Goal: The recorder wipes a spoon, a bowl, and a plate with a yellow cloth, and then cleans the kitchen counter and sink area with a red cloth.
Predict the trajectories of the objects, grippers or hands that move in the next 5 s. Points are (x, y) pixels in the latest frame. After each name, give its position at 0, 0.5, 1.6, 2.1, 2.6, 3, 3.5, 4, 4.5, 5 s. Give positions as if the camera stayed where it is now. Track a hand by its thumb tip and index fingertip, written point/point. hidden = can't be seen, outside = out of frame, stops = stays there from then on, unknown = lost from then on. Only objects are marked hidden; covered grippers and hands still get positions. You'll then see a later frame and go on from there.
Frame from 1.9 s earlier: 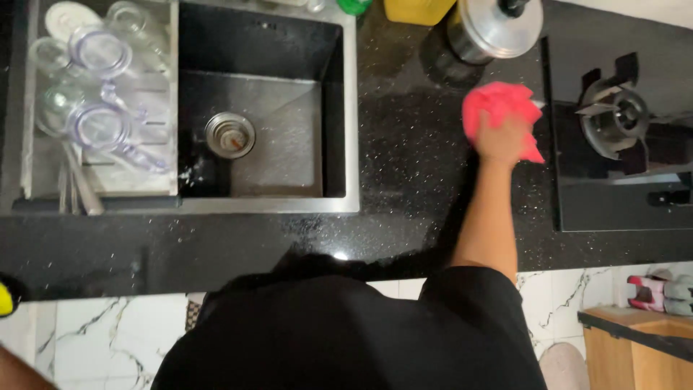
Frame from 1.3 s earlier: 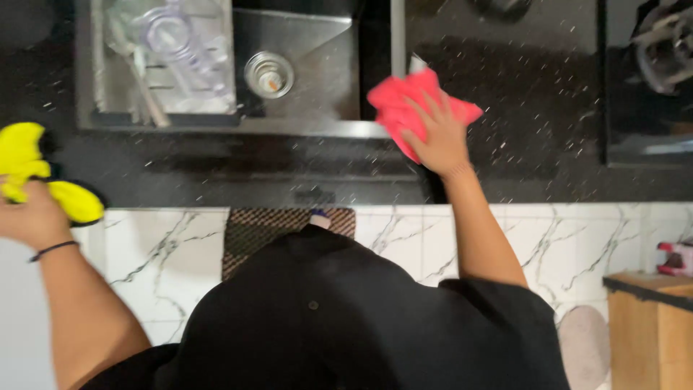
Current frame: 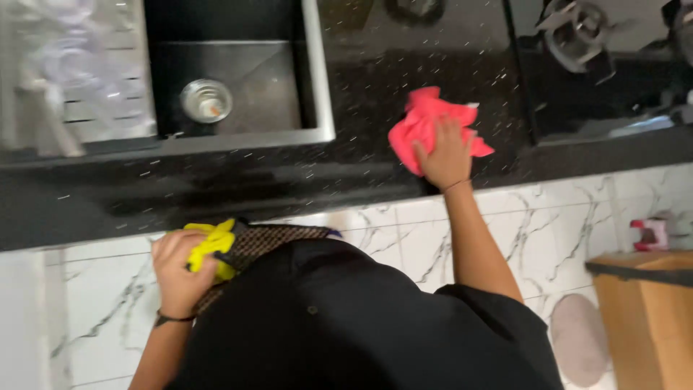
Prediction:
red cloth: (435, 130) (491, 26) (365, 28) (473, 75) (557, 121) (498, 87) (392, 137) (373, 175) (132, 215) outside
yellow cloth with gray backing: (213, 248) (298, 204) (295, 208) (295, 207) (296, 205) (296, 215) (292, 233) outside outside outside
left hand: (204, 254)/(200, 238) (302, 204)/(295, 189) (298, 202)/(292, 192) (294, 200)/(287, 190) (296, 198)/(289, 190) (294, 205)/(290, 194) (294, 228)/(287, 218) outside outside outside
right hand: (418, 138)/(444, 111) (474, 26)/(489, 6) (350, 44)/(363, 14) (456, 81)/(474, 60) (544, 138)/(563, 117) (466, 93)/(480, 68) (392, 153)/(387, 129) (346, 203)/(349, 164) (130, 247)/(99, 219) outside

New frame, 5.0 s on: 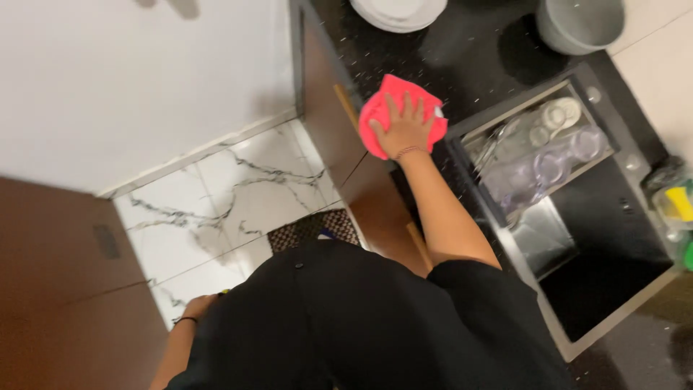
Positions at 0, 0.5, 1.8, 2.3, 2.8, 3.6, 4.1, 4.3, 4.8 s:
red cloth: (402, 116) (427, 22) outside outside outside (447, 44) (379, 109) (394, 167) (476, 299)
yellow cloth with gray backing: (224, 292) (213, 211) outside outside outside outside (279, 29) (312, 76) (367, 135)
left hand: (223, 288)/(219, 295) (207, 198)/(210, 203) outside outside outside outside (272, 19)/(277, 9) (306, 69)/(314, 55) (370, 128)/(373, 121)
right hand: (370, 124)/(388, 94) (400, 21)/(417, 1) outside outside outside (421, 34)/(452, 24) (349, 104)/(384, 90) (360, 169)/(387, 146) (456, 287)/(486, 293)

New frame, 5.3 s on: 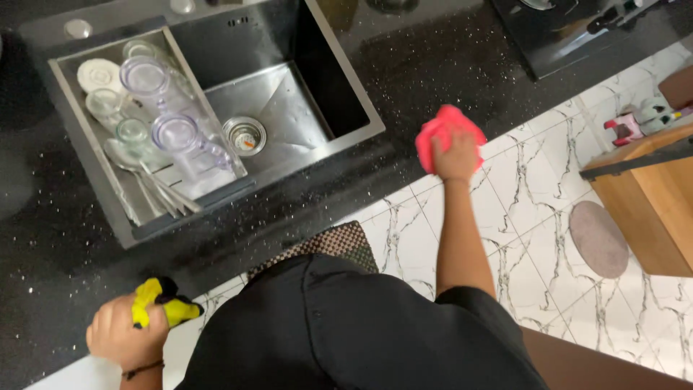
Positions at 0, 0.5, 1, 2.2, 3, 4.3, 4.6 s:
red cloth: (449, 141) (452, 105) (470, 56) (470, 42) (333, 201) (430, 139) (412, 173)
yellow cloth with gray backing: (161, 304) (173, 316) (327, 244) (376, 216) (326, 314) (412, 277) (379, 342)
left hand: (146, 303)/(138, 302) (148, 327)/(146, 319) (319, 247)/(310, 242) (369, 212)/(362, 209) (311, 318)/(308, 309) (398, 275)/(391, 270) (368, 342)/(357, 342)
right hand: (433, 139)/(447, 127) (435, 107)/(445, 83) (459, 55)/(469, 36) (466, 45)/(474, 21) (344, 251)/(333, 219) (442, 173)/(433, 147) (426, 213)/(408, 186)

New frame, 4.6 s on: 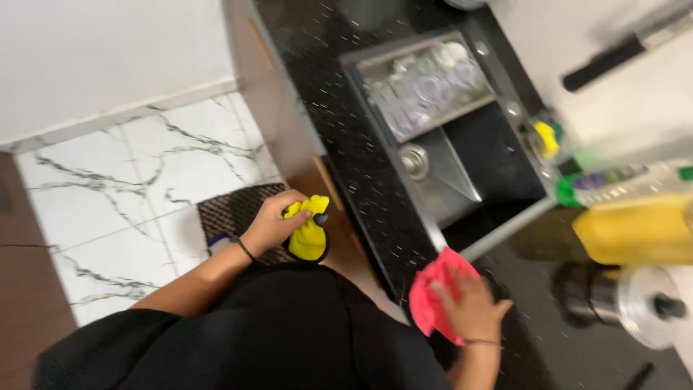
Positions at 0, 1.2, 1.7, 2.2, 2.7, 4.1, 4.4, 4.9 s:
red cloth: (444, 295) (474, 282) stops
yellow cloth with gray backing: (307, 226) (249, 2) outside outside outside outside outside outside
white plate with black flowers: hidden outside outside outside outside outside outside (338, 15)
left hand: (311, 213)/(309, 204) outside outside outside outside outside outside outside
right hand: (433, 285)/(455, 268) (287, 10)/(297, 9) outside outside outside outside outside outside

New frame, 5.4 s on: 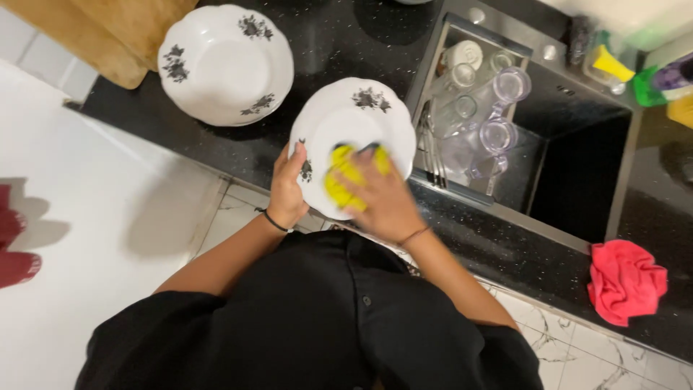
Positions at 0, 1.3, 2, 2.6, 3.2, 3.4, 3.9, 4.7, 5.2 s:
yellow cloth with gray backing: (353, 175) (373, 176) (344, 144) (335, 180) (327, 161) (350, 156) (430, 123) (329, 166) (340, 142)
white plate with black flowers: (352, 146) (349, 136) (375, 154) (339, 126) (350, 150) (338, 140) (348, 143) (333, 126) (358, 143)
left hand: (298, 145)/(315, 129) (301, 144)/(315, 121) (322, 152)/(335, 132) (283, 135)/(300, 120) (297, 150)/(314, 138) (286, 143)/(302, 128) (298, 140)/(316, 124) (280, 136)/(293, 119) (308, 145)/(318, 123)
right hand: (338, 218)/(332, 176) (354, 193)/(350, 161) (330, 169)/(337, 125) (340, 198)/(334, 172) (318, 207)/(310, 173) (382, 157)/(372, 140) (469, 116)/(460, 87) (318, 202)/(325, 156) (315, 171)/(331, 120)

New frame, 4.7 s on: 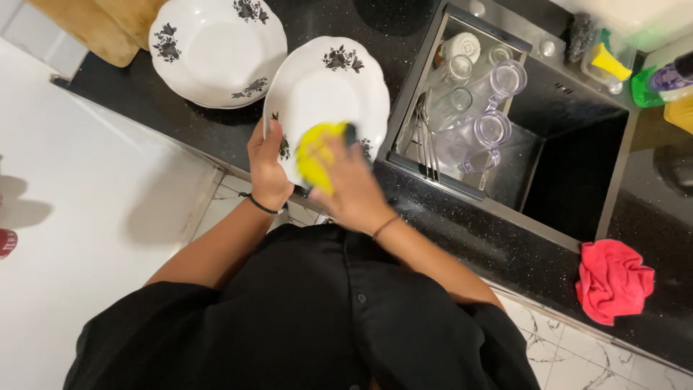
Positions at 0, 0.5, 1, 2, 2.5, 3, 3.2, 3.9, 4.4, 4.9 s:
yellow cloth with gray backing: (324, 155) (335, 130) (305, 91) (330, 86) (324, 86) (275, 107) (307, 102) (300, 87) (286, 77) (261, 99)
white plate with black flowers: (327, 113) (353, 131) (317, 104) (291, 62) (324, 91) (300, 39) (299, 44) (305, 67) (311, 57) (287, 27)
left hand: (273, 123)/(287, 105) (301, 132)/(312, 110) (261, 90)/(279, 73) (231, 51)/(259, 29) (269, 81)/(293, 68) (231, 35)/(261, 30) (236, 42)/(258, 21) (246, 57)/(271, 36) (250, 56)/(271, 42) (218, 28)/(243, 13)
right hand: (312, 191)/(319, 145) (309, 159)/(325, 107) (270, 116)/(274, 62) (296, 97)/(319, 52) (289, 106)/(311, 59) (251, 142)/(259, 92) (292, 124)/(296, 85) (280, 104)/(268, 63) (257, 107)/(260, 52) (242, 130)/(248, 74)

